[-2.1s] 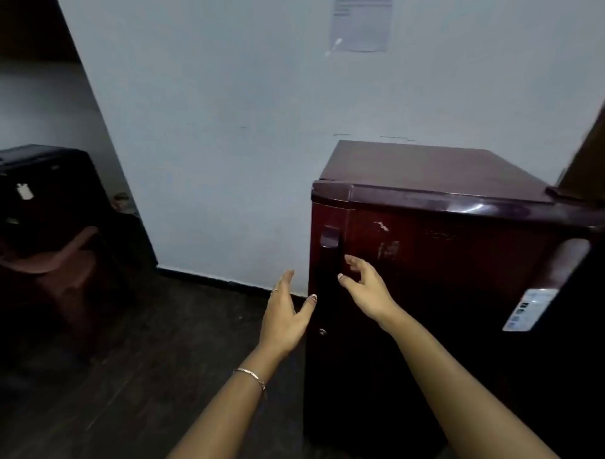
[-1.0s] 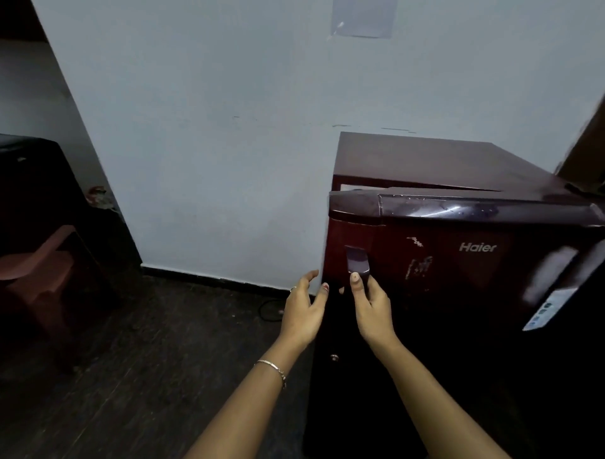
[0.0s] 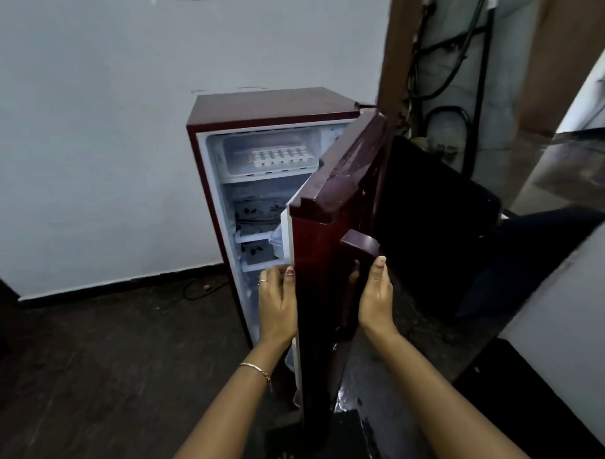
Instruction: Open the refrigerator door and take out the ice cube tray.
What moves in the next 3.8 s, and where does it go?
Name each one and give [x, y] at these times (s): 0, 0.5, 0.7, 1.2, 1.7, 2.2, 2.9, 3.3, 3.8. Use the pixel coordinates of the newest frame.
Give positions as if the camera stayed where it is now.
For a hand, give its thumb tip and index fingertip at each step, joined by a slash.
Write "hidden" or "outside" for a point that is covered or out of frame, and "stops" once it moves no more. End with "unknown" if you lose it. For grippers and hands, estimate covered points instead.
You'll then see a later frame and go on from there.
maroon refrigerator door: [331, 265] [401, 270] [413, 265] [421, 252] [425, 252] [433, 251] stops
left hand: [291, 267]/[296, 270] [412, 292]/[401, 258] [438, 298]/[434, 260] [465, 292]/[488, 257] [486, 289]/[514, 246] [433, 270]/[434, 226] [276, 203]/[257, 183] [259, 166]/[242, 155] [258, 159]/[251, 157]
right hand: [385, 255]/[359, 255] [497, 288]/[509, 277] [518, 302]/[530, 294] [500, 295]/[536, 274] [501, 283]/[533, 256] [453, 270]/[474, 242] [317, 197]/[321, 183] [302, 163]/[309, 152] [304, 158]/[310, 152]

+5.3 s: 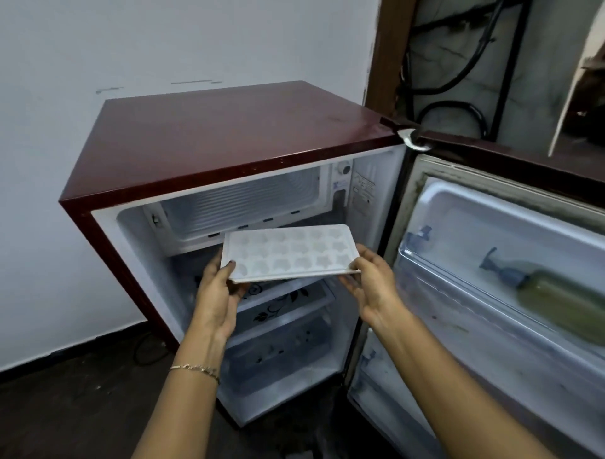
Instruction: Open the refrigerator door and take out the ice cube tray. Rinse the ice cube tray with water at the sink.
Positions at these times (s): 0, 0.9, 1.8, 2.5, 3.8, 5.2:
white ice cube tray: [290, 253] outside hidden hidden hidden hidden
left hand: [233, 265]/[230, 250] [447, 437]/[442, 397] unknown
right hand: [350, 268]/[350, 249] outside unknown

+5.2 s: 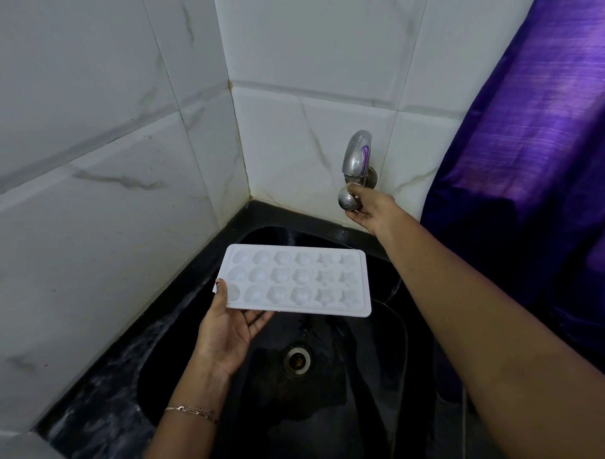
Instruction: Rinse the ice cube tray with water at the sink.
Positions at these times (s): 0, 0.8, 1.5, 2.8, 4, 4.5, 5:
white ice cube tray: [295, 279] [296, 278] [296, 279] [317, 256] [333, 244] [318, 240] [385, 257]
left hand: [223, 278]/[249, 273] [224, 275]/[250, 271] [224, 277]/[249, 272] [248, 257]/[279, 254] [268, 247]/[293, 244] [251, 252]/[275, 242] [307, 254]/[335, 252]
right hand: [343, 185]/[356, 193] [345, 186]/[358, 192] [346, 188]/[352, 195] [344, 246]/[364, 219] [381, 287]/[373, 268] [376, 282]/[374, 261] [326, 258]/[339, 221]

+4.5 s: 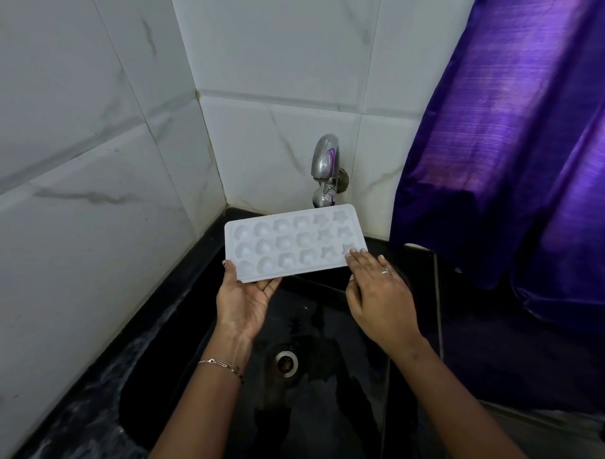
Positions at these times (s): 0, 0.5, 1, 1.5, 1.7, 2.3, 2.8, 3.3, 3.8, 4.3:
white ice cube tray: [295, 242] [360, 253] [302, 259] [314, 301] [310, 295] [321, 262] [303, 265] [320, 263] [309, 252] [319, 256]
left hand: [230, 259]/[253, 248] [285, 256]/[312, 253] [239, 261]/[259, 260] [237, 266]/[260, 274] [250, 271]/[251, 260] [311, 242]/[275, 222] [373, 254]/[352, 226] [286, 210]/[262, 211] [249, 237]/[266, 239] [253, 241]/[270, 240]
right hand: [353, 278]/[350, 258] [303, 259]/[314, 222] [314, 286]/[320, 240] [344, 278]/[344, 278] [365, 263]/[344, 277] [387, 246]/[355, 252] [375, 248]/[343, 253] [380, 240]/[353, 250] [374, 217]/[362, 225] [257, 267]/[252, 233]

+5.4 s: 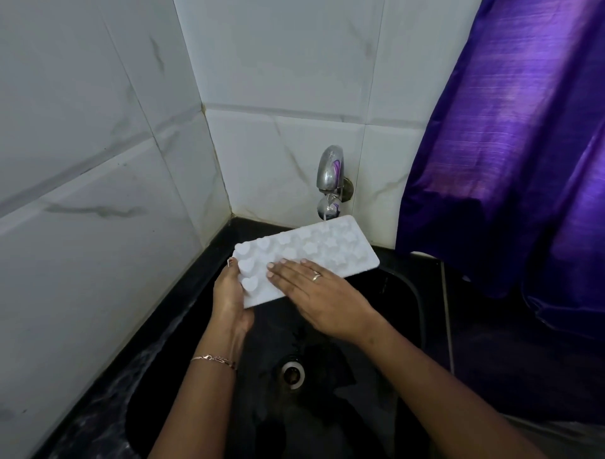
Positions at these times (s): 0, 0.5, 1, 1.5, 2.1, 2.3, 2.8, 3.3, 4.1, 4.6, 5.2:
white ice cube tray: [304, 256] [292, 276] [302, 309] [294, 326] [282, 349] [279, 343] [279, 302] [279, 293] [293, 284] [297, 282] [314, 278]
left hand: [239, 256]/[257, 255] [235, 276]/[251, 273] [232, 306]/[248, 308] [224, 330]/[236, 334] [218, 360]/[225, 349] [218, 354]/[224, 345] [223, 311]/[229, 300] [223, 302]/[228, 291] [237, 292]/[243, 282] [240, 289]/[246, 280] [257, 281]/[263, 274]
right hand: [299, 296]/[273, 269] [351, 282]/[345, 254] [364, 287]/[369, 292] [362, 303]/[350, 311] [341, 343]/[342, 312] [334, 334]/[336, 307] [332, 295]/[335, 278] [333, 286]/[334, 271] [346, 279]/[348, 265] [351, 277]/[351, 267] [369, 274]/[361, 271]

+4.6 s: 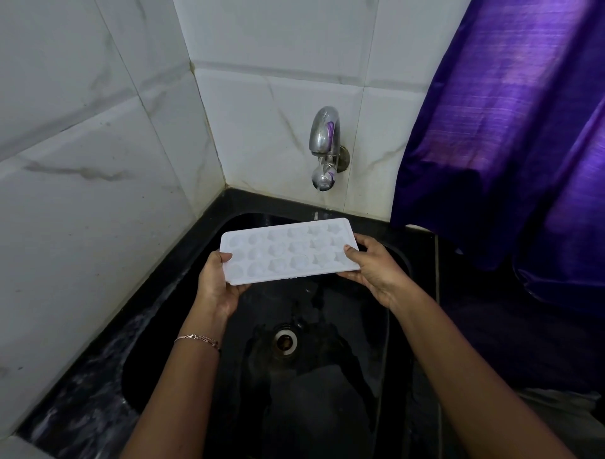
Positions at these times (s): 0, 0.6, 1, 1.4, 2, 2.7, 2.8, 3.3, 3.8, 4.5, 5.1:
white ice cube tray: [289, 251] [306, 247] [308, 247] [308, 247] [329, 241] [328, 243] [331, 244] [349, 240] [348, 239] [371, 238] [367, 243]
left hand: [232, 257]/[239, 248] [249, 249]/[256, 242] [251, 248]/[258, 241] [250, 247]/[259, 241] [261, 230]/[280, 232] [259, 232]/[278, 235] [261, 233]/[282, 237] [282, 227]/[304, 232] [281, 224]/[302, 229] [304, 219]/[326, 227] [300, 224]/[321, 230]
right hand: [343, 246]/[344, 237] [362, 244]/[354, 241] [364, 244]/[357, 241] [364, 245]/[360, 241] [392, 232]/[386, 233] [390, 233]/[380, 234] [392, 234]/[382, 235] [413, 234]/[402, 234] [412, 233]/[402, 231] [436, 237]/[426, 235] [433, 240]/[423, 238]

